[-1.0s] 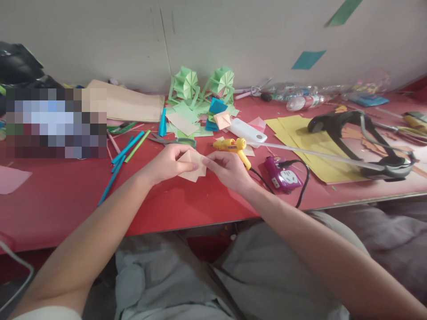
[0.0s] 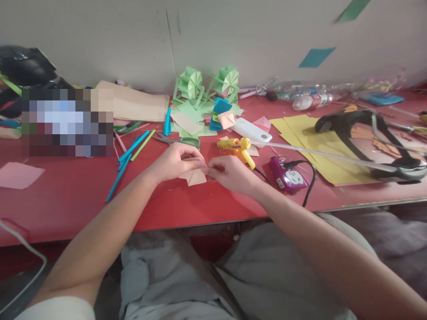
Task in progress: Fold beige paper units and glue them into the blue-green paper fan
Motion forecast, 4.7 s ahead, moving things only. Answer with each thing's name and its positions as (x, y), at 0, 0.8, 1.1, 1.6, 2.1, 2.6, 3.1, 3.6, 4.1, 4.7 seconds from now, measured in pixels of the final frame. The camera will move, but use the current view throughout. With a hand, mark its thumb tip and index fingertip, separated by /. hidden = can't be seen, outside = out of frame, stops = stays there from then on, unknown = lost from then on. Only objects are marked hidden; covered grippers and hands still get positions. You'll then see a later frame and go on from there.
folded beige paper: (195, 172) (198, 166) (200, 159) (203, 172) stops
left hand: (208, 163)/(203, 165) (203, 147)/(192, 159) (206, 150)/(196, 150) (206, 173)/(204, 165) (201, 171)/(203, 164) (197, 166)/(200, 164) (197, 166)/(199, 162) (195, 164)/(199, 159) (197, 164)/(201, 162) (197, 164)/(203, 160)
right hand: (204, 168)/(212, 179) (201, 160)/(216, 174) (202, 158)/(213, 171) (205, 160)/(208, 167) (212, 167)/(203, 167) (211, 165)/(207, 167) (210, 165)/(207, 167) (211, 165)/(207, 166) stops

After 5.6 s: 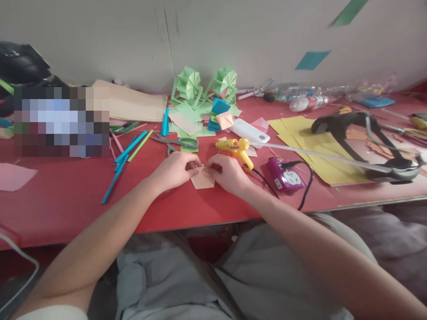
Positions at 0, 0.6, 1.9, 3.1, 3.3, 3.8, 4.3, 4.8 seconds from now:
folded beige paper: (203, 177) (203, 177) (202, 176) (202, 176) (204, 177) (201, 177) (201, 170) (202, 166)
left hand: (198, 170)/(200, 170) (196, 170)/(197, 171) (192, 171)/(191, 176) (190, 178)/(193, 181) (199, 171)/(195, 174) (198, 170)/(195, 171) (200, 167)/(195, 173) (200, 168)/(190, 173)
right hand: (209, 169)/(207, 171) (211, 168)/(209, 174) (213, 174)/(211, 178) (219, 178)/(213, 178) (218, 177)/(212, 178) (207, 171)/(208, 174) (206, 167)/(207, 172) (210, 167)/(210, 171)

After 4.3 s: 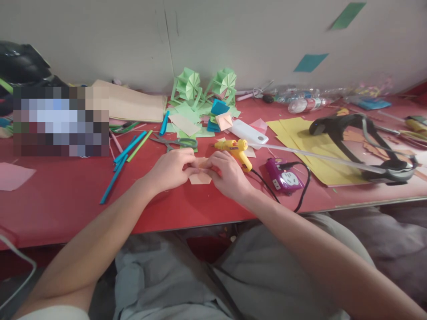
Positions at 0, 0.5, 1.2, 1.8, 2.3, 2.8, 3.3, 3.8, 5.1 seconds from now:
left hand: (199, 167)/(194, 173) (199, 168)/(189, 173) (201, 174)/(194, 178) (203, 174)/(196, 166) (198, 171)/(202, 169) (193, 175)/(194, 180) (196, 183)/(194, 186) (195, 174)/(194, 181) (194, 174)/(197, 179)
right hand: (205, 168)/(206, 172) (209, 167)/(209, 171) (205, 176)/(205, 147) (211, 172)/(207, 175) (211, 168)/(208, 170) (211, 177)/(207, 179) (210, 184)/(208, 186) (211, 176)/(212, 182) (212, 174)/(205, 178)

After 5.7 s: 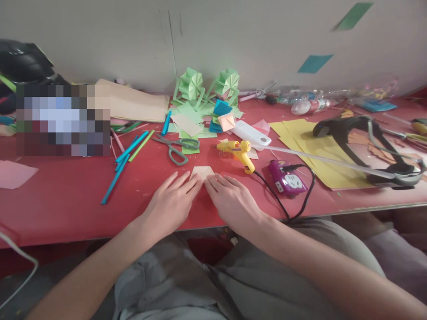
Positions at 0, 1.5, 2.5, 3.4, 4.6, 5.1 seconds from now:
folded beige paper: (202, 173) (204, 175) (203, 170) (216, 186) (216, 193) (217, 197)
left hand: (189, 195)/(203, 182) (201, 177)/(201, 178) (200, 178)/(203, 158) (209, 182)/(207, 181) (209, 183)/(208, 188) (211, 186)/(210, 192)
right hand: (215, 191)/(206, 181) (215, 196)/(204, 182) (209, 172)/(213, 177) (215, 174)/(211, 178) (215, 178)/(212, 185) (213, 182)/(214, 188)

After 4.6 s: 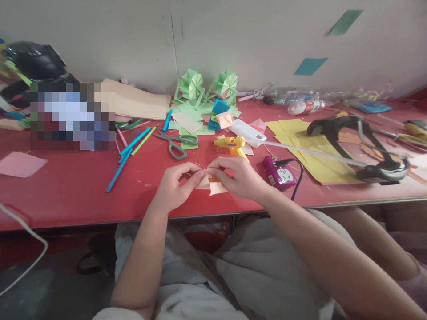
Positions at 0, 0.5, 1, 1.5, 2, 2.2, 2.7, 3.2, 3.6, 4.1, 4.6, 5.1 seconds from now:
folded beige paper: (211, 182) (212, 186) (213, 183) (209, 165) (202, 162) (201, 163) (201, 164) (201, 166) (200, 163) (196, 169) (199, 168) (199, 163)
left hand: (205, 172)/(205, 178) (207, 176)/(206, 182) (208, 176)/(206, 180) (199, 167)/(199, 164) (198, 166)/(198, 162) (196, 165)/(198, 164) (197, 166)/(198, 165) (196, 165)/(197, 167) (196, 164)/(191, 156) (191, 170)/(183, 165) (196, 171)/(194, 166) (196, 169)/(198, 161)
right hand: (211, 169)/(208, 175) (208, 172)/(210, 178) (212, 169)/(210, 176) (216, 151)/(214, 159) (206, 161)/(207, 166) (206, 164)/(206, 164) (206, 164)/(209, 166) (207, 165)/(207, 168) (208, 165)/(210, 168) (205, 171)/(205, 174) (201, 170)/(207, 160) (203, 164)/(201, 165)

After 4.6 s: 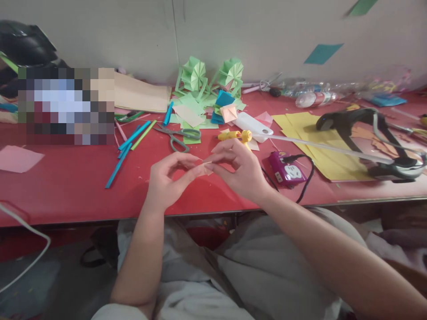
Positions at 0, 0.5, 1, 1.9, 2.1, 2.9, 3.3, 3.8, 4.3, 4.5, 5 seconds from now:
folded beige paper: (203, 164) (203, 159) (198, 161) (199, 160) (201, 161) (203, 165) (201, 166) (202, 163) (200, 166) (202, 168) (211, 179)
left hand: (200, 168)/(197, 162) (199, 165)/(201, 157) (199, 164)/(191, 152) (196, 162)/(194, 150) (197, 164)/(200, 151) (201, 166)/(205, 162) (199, 165)/(202, 163) (198, 163)/(197, 165) (193, 162)/(191, 163) (194, 162)/(191, 163) (202, 171)/(198, 170)
right hand: (205, 166)/(212, 156) (207, 160)/(205, 161) (204, 165)/(209, 157) (206, 161)/(207, 158) (205, 162)/(205, 163) (204, 164)/(203, 170) (205, 166)/(203, 168) (208, 166)/(206, 170) (211, 164)/(204, 157) (209, 162)/(205, 157) (209, 169)/(206, 173)

